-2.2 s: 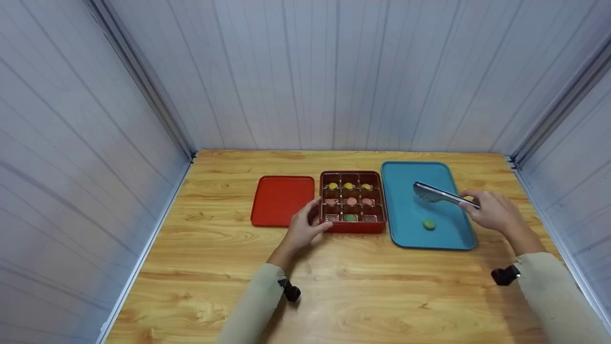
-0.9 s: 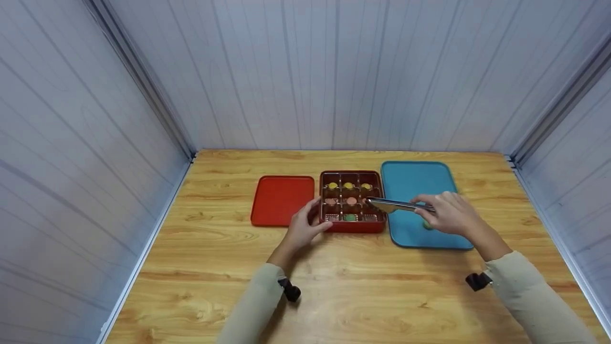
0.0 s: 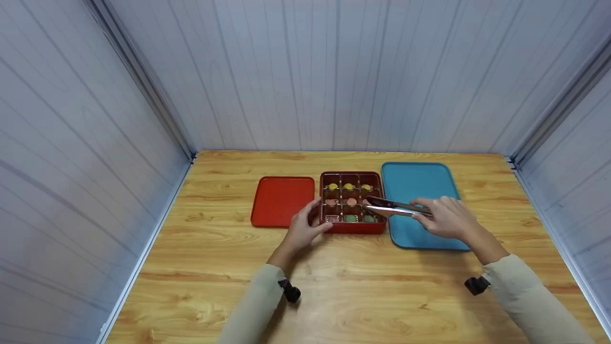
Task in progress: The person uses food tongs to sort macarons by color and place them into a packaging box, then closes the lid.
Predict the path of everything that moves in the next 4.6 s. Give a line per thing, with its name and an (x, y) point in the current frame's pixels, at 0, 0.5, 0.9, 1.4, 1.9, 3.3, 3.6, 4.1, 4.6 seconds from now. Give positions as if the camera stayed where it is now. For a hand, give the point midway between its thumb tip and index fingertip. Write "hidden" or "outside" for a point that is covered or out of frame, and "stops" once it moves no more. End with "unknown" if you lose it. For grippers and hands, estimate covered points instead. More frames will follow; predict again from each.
metal food tongs: (400, 208) (407, 208) (420, 210) (440, 210) (451, 216) (453, 215) (447, 211) (430, 203) (412, 200)
right hand: (407, 209) (418, 210) (430, 212) (449, 214) (459, 218) (463, 219) (458, 214) (440, 205) (421, 202)

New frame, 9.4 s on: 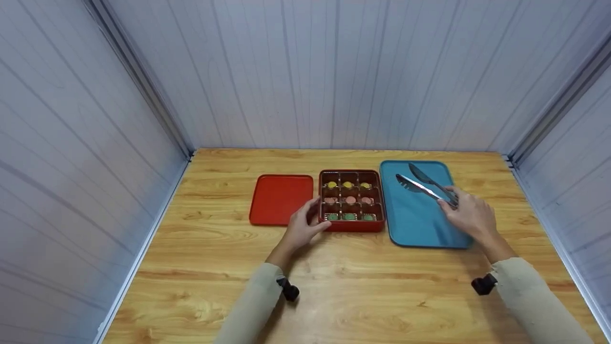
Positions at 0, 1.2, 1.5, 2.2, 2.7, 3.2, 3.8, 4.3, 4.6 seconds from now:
metal food tongs: (431, 187) (482, 191) (486, 193) (488, 199) stops
left hand: (322, 207) (322, 207) (322, 207) (322, 207) (322, 207) (323, 206) (312, 187) (291, 174) (280, 169)
right hand: (438, 193) (486, 196) (493, 198) (492, 205) (490, 209) (491, 202) (464, 183) (404, 176) (372, 176)

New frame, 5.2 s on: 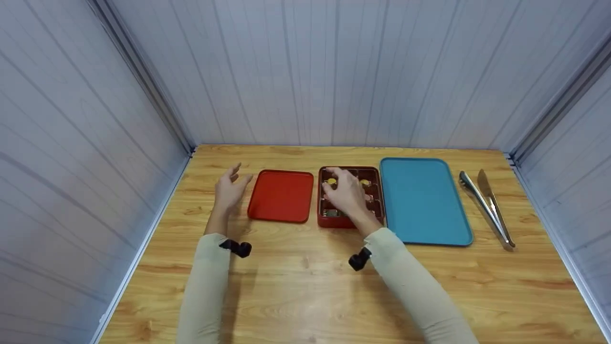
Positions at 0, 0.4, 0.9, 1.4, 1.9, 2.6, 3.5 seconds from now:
left hand: (244, 166) (245, 167) (254, 173) (257, 181) (256, 182) (253, 191) (255, 195)
right hand: (322, 174) (301, 177) (290, 185) (288, 192) (286, 193) (287, 187) (295, 190)

